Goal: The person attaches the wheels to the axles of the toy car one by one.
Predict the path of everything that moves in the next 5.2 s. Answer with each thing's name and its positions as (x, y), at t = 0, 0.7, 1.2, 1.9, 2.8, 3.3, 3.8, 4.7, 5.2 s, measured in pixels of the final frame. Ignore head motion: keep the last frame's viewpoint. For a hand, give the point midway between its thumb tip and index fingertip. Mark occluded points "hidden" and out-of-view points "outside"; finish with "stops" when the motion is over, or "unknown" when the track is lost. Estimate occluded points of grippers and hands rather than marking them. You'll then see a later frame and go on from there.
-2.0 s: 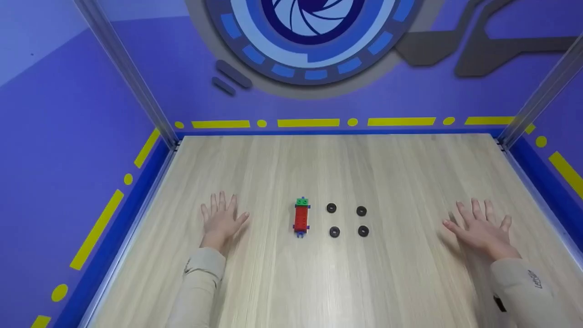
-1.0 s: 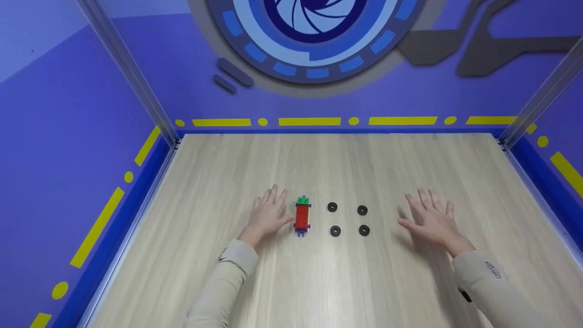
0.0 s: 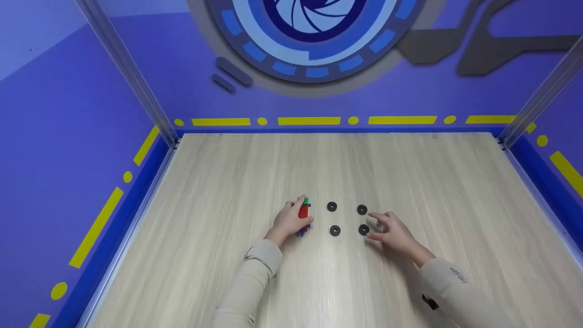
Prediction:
red, green and blue toy car: (304, 215) (304, 215) (304, 216) (299, 211) (303, 215) (306, 218) (311, 220) (319, 222) (321, 222)
black toy wheel: (363, 230) (363, 230) (364, 229) (364, 229) (366, 229) (368, 224) (361, 220) (343, 225) (337, 230)
left hand: (312, 208) (312, 208) (309, 208) (304, 203) (304, 208) (307, 211) (312, 213) (320, 214) (322, 215)
right hand: (371, 227) (367, 229) (365, 232) (365, 232) (366, 232) (369, 227) (362, 224) (344, 229) (337, 235)

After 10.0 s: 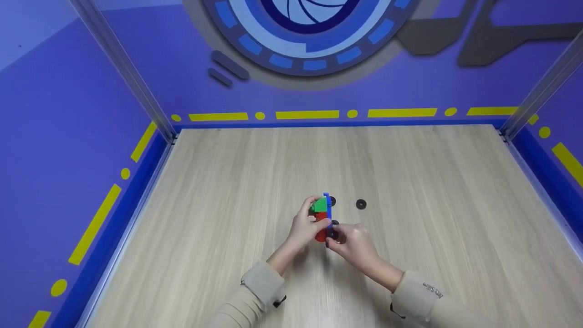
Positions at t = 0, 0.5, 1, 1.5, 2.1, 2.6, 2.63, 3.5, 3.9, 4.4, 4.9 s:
red, green and blue toy car: (322, 220) (325, 220) (326, 220) (326, 218) (323, 217) (326, 221) (327, 221) (320, 223) (312, 222) (306, 219) (304, 220)
black toy wheel: (332, 233) (334, 233) (335, 233) (335, 232) (333, 231) (335, 235) (335, 235) (331, 235) (323, 232) (315, 229) (313, 230)
left hand: (329, 211) (331, 211) (333, 210) (332, 209) (330, 208) (332, 211) (332, 211) (325, 214) (316, 212) (307, 210) (305, 212)
right hand: (331, 238) (332, 239) (333, 239) (335, 238) (333, 237) (333, 241) (333, 241) (333, 238) (343, 235) (343, 228) (335, 227)

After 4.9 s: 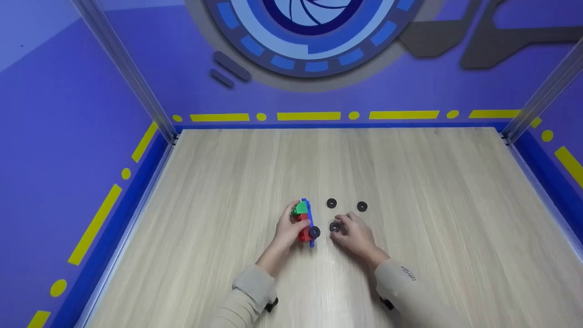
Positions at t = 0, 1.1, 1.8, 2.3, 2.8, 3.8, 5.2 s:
red, green and blue toy car: (305, 222) (308, 224) (315, 227) (320, 231) (322, 233) stops
black toy wheel: (314, 232) (317, 234) (324, 240) (328, 244) (329, 247) stops
black toy wheel: (335, 227) (342, 233) (350, 236) (347, 229) (345, 220) (338, 218) (337, 218)
left hand: (306, 214) (309, 214) (320, 217) (326, 221) (328, 223) (332, 222) (333, 224)
right hand: (336, 229) (342, 238) (351, 241) (347, 234) (346, 225) (339, 221) (338, 222)

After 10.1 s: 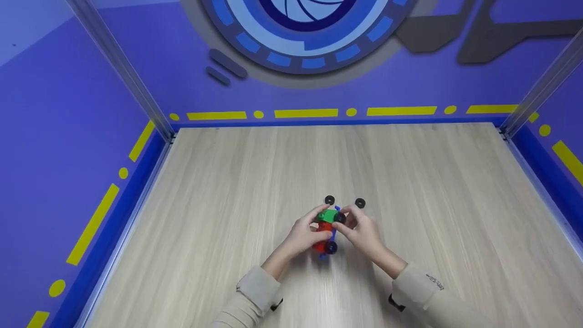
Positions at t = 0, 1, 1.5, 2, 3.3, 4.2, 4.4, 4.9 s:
black toy wheel: (331, 247) (321, 243) (316, 242) (316, 243) hidden hidden hidden hidden
black toy wheel: (340, 218) (342, 223) (340, 228) (339, 236) (340, 238) hidden hidden hidden
right hand: (340, 222) (345, 227) (346, 222) (339, 224) (344, 233) (343, 238) (344, 238) (348, 230)

